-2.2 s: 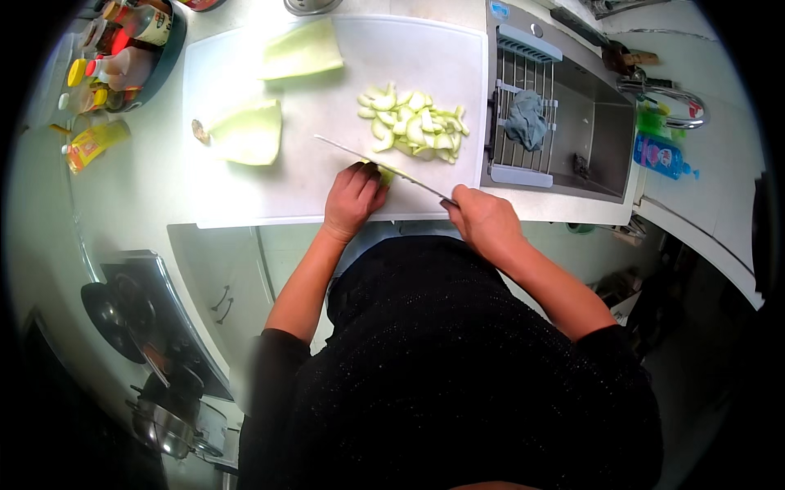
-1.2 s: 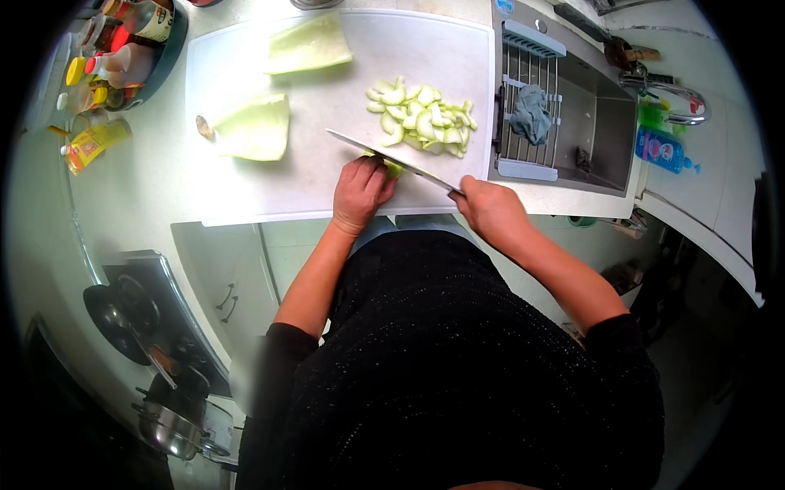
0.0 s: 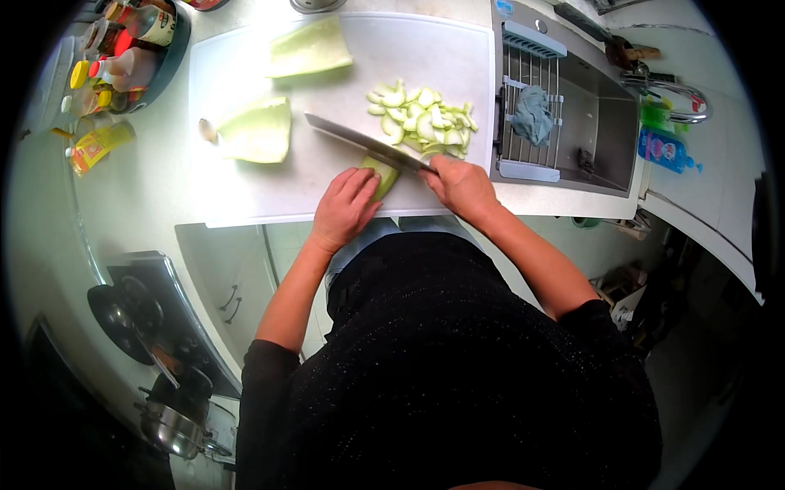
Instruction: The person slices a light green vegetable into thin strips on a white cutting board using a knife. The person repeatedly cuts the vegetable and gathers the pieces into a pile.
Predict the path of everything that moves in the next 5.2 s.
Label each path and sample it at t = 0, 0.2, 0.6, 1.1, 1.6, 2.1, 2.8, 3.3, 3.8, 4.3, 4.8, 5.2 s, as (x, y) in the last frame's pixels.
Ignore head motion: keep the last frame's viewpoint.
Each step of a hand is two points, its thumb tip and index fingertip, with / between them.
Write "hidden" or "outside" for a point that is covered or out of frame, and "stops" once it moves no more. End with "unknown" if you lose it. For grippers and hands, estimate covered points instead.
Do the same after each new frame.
cleaver with wooden handle: (374, 146) (388, 130) (407, 153) (380, 145) (354, 135) (397, 154) (383, 147) (375, 141) (363, 138) (357, 144) (374, 153) (360, 149)
small light green gourd section: (379, 176) (384, 167) (391, 164) (379, 161) (378, 165) (383, 164) (382, 165) (380, 166) (380, 166) (379, 169) (379, 170) (379, 175)
left hand: (376, 203)/(376, 176) (380, 196)/(384, 165) (382, 188)/(390, 160) (369, 184)/(372, 155) (372, 187)/(372, 160) (376, 187)/(374, 160) (377, 186)/(373, 161) (376, 186)/(370, 160) (377, 188)/(370, 162) (376, 186)/(371, 162) (359, 180)/(368, 166) (359, 182)/(368, 170)
right hand: (425, 178)/(438, 174) (440, 167)/(454, 165) (461, 192)/(477, 189) (429, 179)/(442, 175) (400, 165)/(415, 162) (453, 190)/(467, 187) (438, 184)/(457, 183) (422, 178)/(438, 176) (407, 175)/(423, 171) (406, 181)/(422, 178) (424, 187)/(442, 186) (409, 188)/(423, 182)

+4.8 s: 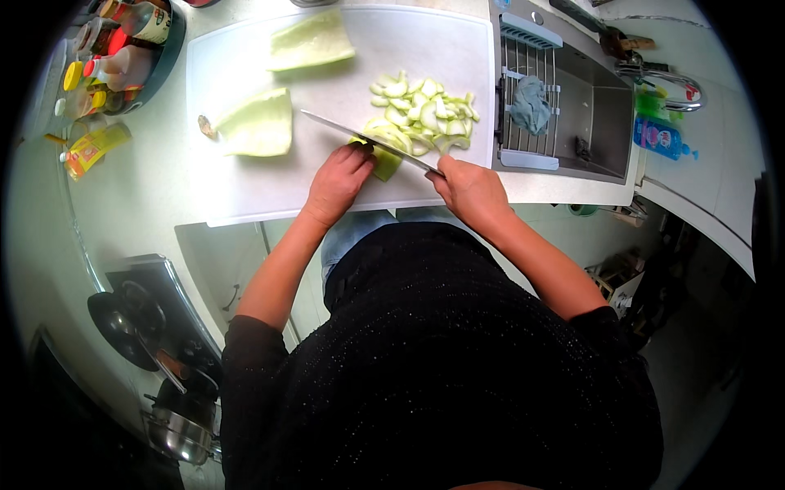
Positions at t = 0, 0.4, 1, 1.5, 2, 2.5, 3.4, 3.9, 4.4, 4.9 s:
cleaver with wooden handle: (379, 145) (364, 142) (373, 148) (387, 150) (384, 153) (370, 140) (374, 138) (374, 149) (361, 138) (367, 138)
right hand: (430, 177)/(448, 176) (414, 179)/(427, 173) (421, 183)/(435, 182) (441, 188)/(458, 188) (438, 190)/(455, 188) (414, 178)/(429, 176) (416, 176)/(433, 178) (418, 188)/(434, 188) (404, 176)/(420, 175) (412, 175)/(428, 176)

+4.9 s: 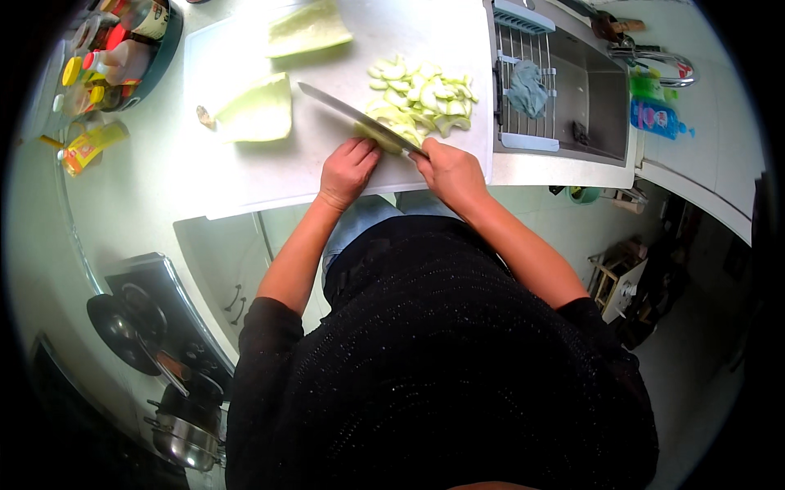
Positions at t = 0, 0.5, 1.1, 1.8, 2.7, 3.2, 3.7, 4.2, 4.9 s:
cleaver with wooden handle: (365, 121) (383, 124) (391, 121) (393, 148) (395, 149) (382, 145) (371, 132) (390, 146) (417, 163)
left hand: (371, 158)/(378, 149) (374, 157)/(381, 147) (376, 160)/(386, 145) (377, 164)/(382, 154) (377, 160)/(381, 153) (376, 163)/(380, 155) (379, 160)/(385, 149) (388, 146)/(401, 148) (325, 88)/(334, 77)
right hand: (412, 157)/(429, 157) (430, 166)/(444, 166) (436, 162)/(452, 165) (440, 186)/(452, 187) (443, 186)/(458, 188) (425, 177)/(442, 179) (432, 164)/(444, 161) (443, 154)/(450, 155) (481, 173)/(486, 170)

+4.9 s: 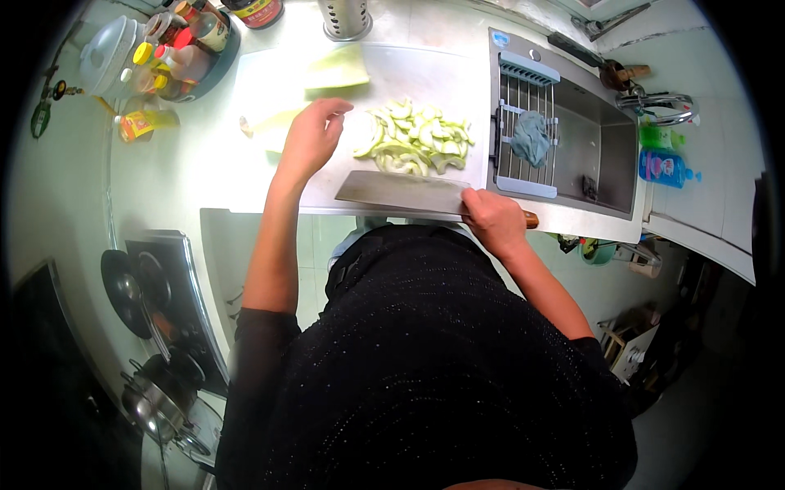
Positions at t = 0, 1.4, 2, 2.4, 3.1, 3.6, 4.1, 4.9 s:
cleaver with wooden handle: (411, 192) (447, 178) (388, 171) (397, 163) (433, 163) (421, 163) (418, 187) (414, 176)
small bunch of gourd strips: (367, 138) (367, 137) (350, 160) (360, 150) (353, 154) (348, 157) (349, 156) (357, 152)
left hand: (340, 119)/(349, 111) (358, 153)/(354, 144) (347, 174)/(337, 163) (350, 164)/(343, 153) (384, 150)/(389, 138) (338, 172)/(331, 168) (335, 176)/(328, 162) (349, 168)/(349, 155)
right hand: (468, 208)/(472, 204) (484, 219)/(495, 215) (429, 212)/(434, 208) (434, 211)/(441, 208) (466, 213)/(472, 210) (459, 215)/(464, 212) (460, 217)/(467, 216) (451, 214)/(458, 214)

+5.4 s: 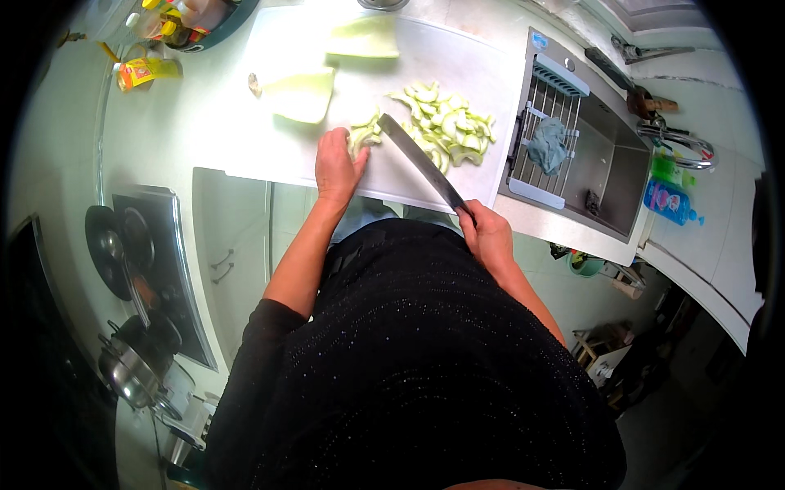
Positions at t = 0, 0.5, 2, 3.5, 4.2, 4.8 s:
cleaver with wooden handle: (424, 163) (382, 163) (459, 146) (440, 184) (419, 186) (465, 145)
small bunch of gourd strips: (363, 134) (351, 153) hidden hidden hidden hidden
left hand: (363, 152)/(347, 138) (358, 164)/(340, 149) (387, 161)/(394, 150) (388, 175)/(390, 162) (385, 176)/(383, 157) (412, 154)/(416, 143)
right hand: (458, 213)/(463, 212) (428, 200)/(435, 197) (485, 205)/(487, 205) (471, 233)/(475, 233) (452, 228)/(459, 229) (485, 213)/(487, 211)

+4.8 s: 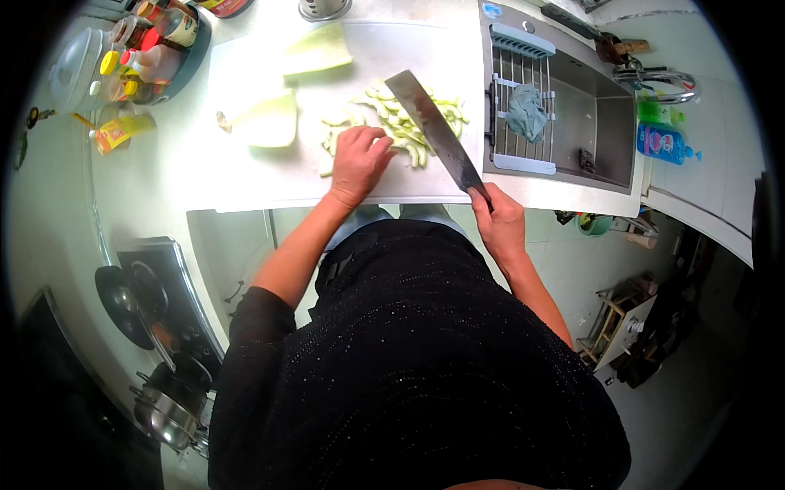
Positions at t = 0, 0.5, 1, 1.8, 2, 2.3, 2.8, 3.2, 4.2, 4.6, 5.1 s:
cleaver with wooden handle: (437, 132) (444, 142) (447, 154) (449, 171) (445, 174) (432, 174) (420, 157) (462, 129) (426, 160) (424, 177) (423, 160)
left hand: (388, 153)/(389, 141) (390, 148)/(393, 143) (399, 154)/(404, 147) (403, 173)/(394, 163) (401, 174)/(393, 164) (403, 173)/(396, 159) (391, 163)/(388, 151) (429, 149)/(426, 146) (368, 183)/(366, 182) (384, 185)/(378, 175) (355, 161)/(354, 154)

